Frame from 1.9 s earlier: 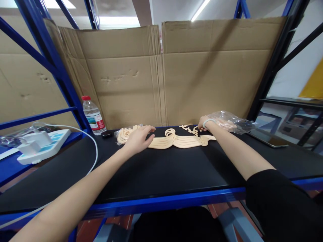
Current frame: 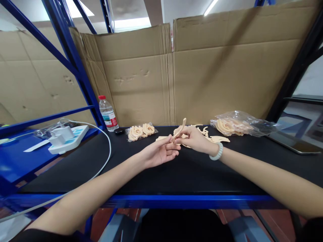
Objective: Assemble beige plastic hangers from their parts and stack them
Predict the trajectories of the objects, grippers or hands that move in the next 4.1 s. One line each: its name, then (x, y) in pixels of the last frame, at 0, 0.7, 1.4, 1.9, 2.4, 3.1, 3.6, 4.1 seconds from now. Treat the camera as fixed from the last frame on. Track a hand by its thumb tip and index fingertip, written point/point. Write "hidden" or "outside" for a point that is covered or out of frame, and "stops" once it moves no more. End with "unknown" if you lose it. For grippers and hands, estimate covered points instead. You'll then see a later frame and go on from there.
beige hanger body with hook: (182, 143) (182, 143) (187, 139) (204, 132) (206, 133) (205, 134) (204, 137) (202, 137)
small curved beige hanger end piece: (179, 131) (160, 126) (152, 128) (154, 132) (158, 133) (157, 132) (158, 132) (154, 137)
left hand: (173, 137)/(177, 143) (168, 135)/(165, 137) (164, 133)/(161, 135) (166, 138)/(165, 139) (167, 141)/(164, 140) (165, 139)/(162, 139) (167, 143)/(161, 140) (167, 141)/(162, 140)
right hand: (173, 141)/(174, 143) (183, 137)/(187, 139) (190, 140)/(193, 138) (193, 138)/(190, 138) (196, 138)/(194, 138) (194, 139)/(191, 138) (192, 141)/(189, 140) (190, 139)/(189, 141)

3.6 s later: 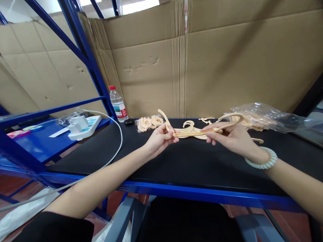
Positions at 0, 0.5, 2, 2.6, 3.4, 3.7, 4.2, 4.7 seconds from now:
small curved beige hanger end piece: (168, 122) (163, 127) (164, 130) (164, 126) (167, 119) (169, 120) stops
left hand: (177, 133)/(171, 131) (177, 132)/(172, 131) (177, 135)/(176, 136) (176, 129)/(171, 132) (175, 129)/(175, 130) (175, 130)/(175, 131) stops
right hand: (205, 133)/(201, 132) (202, 130)/(201, 133) (203, 129)/(206, 139) (203, 129)/(207, 139) (206, 129)/(205, 132) (206, 130)/(203, 132) (205, 131)/(205, 139) (203, 130)/(203, 138)

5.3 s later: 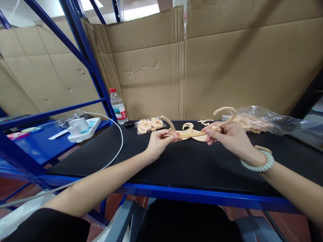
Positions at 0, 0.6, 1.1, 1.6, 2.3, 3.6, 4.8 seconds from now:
beige hanger body with hook: (218, 128) (210, 128) (223, 139) (225, 141) (227, 139) (203, 149) (198, 153)
small curved beige hanger end piece: (171, 126) (169, 123) (172, 127) (171, 133) (169, 138) (162, 147) (160, 148)
left hand: (179, 137)/(178, 136) (178, 135)/(177, 137) (183, 140)/(182, 139) (185, 144)/(183, 142) (185, 142)/(184, 142) (162, 147)/(161, 147) (165, 153)/(166, 152)
right hand: (203, 130)/(208, 141) (209, 125)/(222, 132) (189, 144)/(191, 146) (191, 145)/(192, 148) (190, 144)/(194, 147) (187, 152)/(185, 152) (233, 160)/(234, 157)

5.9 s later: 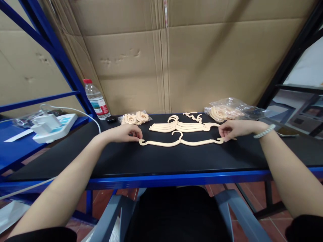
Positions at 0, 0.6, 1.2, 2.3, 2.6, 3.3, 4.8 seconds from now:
beige hanger body with hook: (176, 128) (176, 128) (176, 128) (176, 128) (176, 128) (176, 129) (193, 116)
small curved beige hanger end piece: (199, 118) (199, 118) hidden (164, 119) (161, 115) (143, 109) (143, 114)
left hand: (141, 140)/(141, 141) (151, 132)/(152, 132) (147, 126)/(149, 123) (164, 127)/(165, 125) (165, 126)/(164, 123) (152, 114)/(151, 115) (157, 121)/(154, 117)
right hand: (224, 142)/(225, 139) (202, 116)/(205, 118) unknown

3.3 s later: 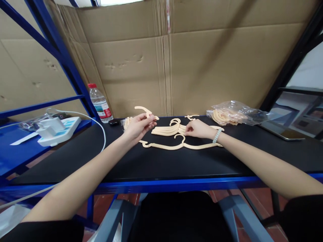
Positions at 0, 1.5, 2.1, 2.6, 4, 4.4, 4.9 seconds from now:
beige hanger body with hook: (179, 132) (196, 119) (196, 121) (198, 120) (196, 121) (195, 118) (197, 115)
small curved beige hanger end piece: (147, 112) (147, 118) (148, 117) (149, 118) (150, 119) (145, 121) (149, 121)
left hand: (155, 117)/(154, 118) (160, 125)/(157, 121) (159, 124)/(157, 124) (160, 126)/(156, 126) (162, 128)/(158, 127) (161, 123)/(158, 125) (161, 124)/(160, 124)
right hand: (185, 134)/(188, 135) (188, 124)/(184, 122) (187, 124)/(184, 124) (188, 123)/(182, 122) (185, 125)/(179, 125) (183, 123)/(181, 124) (186, 122)/(186, 122)

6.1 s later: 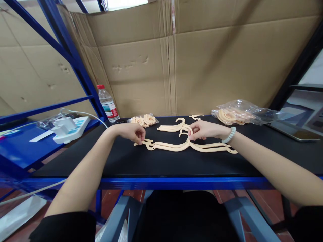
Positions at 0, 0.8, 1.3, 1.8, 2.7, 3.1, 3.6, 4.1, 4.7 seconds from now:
beige hanger body with hook: (189, 146) (189, 146) (190, 141) (189, 137) stops
beige hanger body with hook: (189, 141) (188, 142) (189, 138) (189, 134) stops
small curved beige hanger end piece: (148, 142) (154, 143) hidden hidden (153, 134) (155, 135) stops
left hand: (141, 146)/(142, 143) (162, 154)/(165, 145) (167, 145)/(167, 143) (168, 139)/(168, 137) (154, 128)/(156, 130) (155, 131)/(158, 134) (155, 130)/(158, 131) (157, 128)/(159, 129) (159, 131)/(162, 132)
right hand: (189, 140)/(191, 139) (199, 148)/(200, 141) (205, 144)/(205, 141) (204, 140)/(204, 137) (230, 129)/(222, 130) (232, 130)/(222, 131) (219, 123)/(214, 124) (204, 123)/(206, 124) (201, 122)/(202, 123)

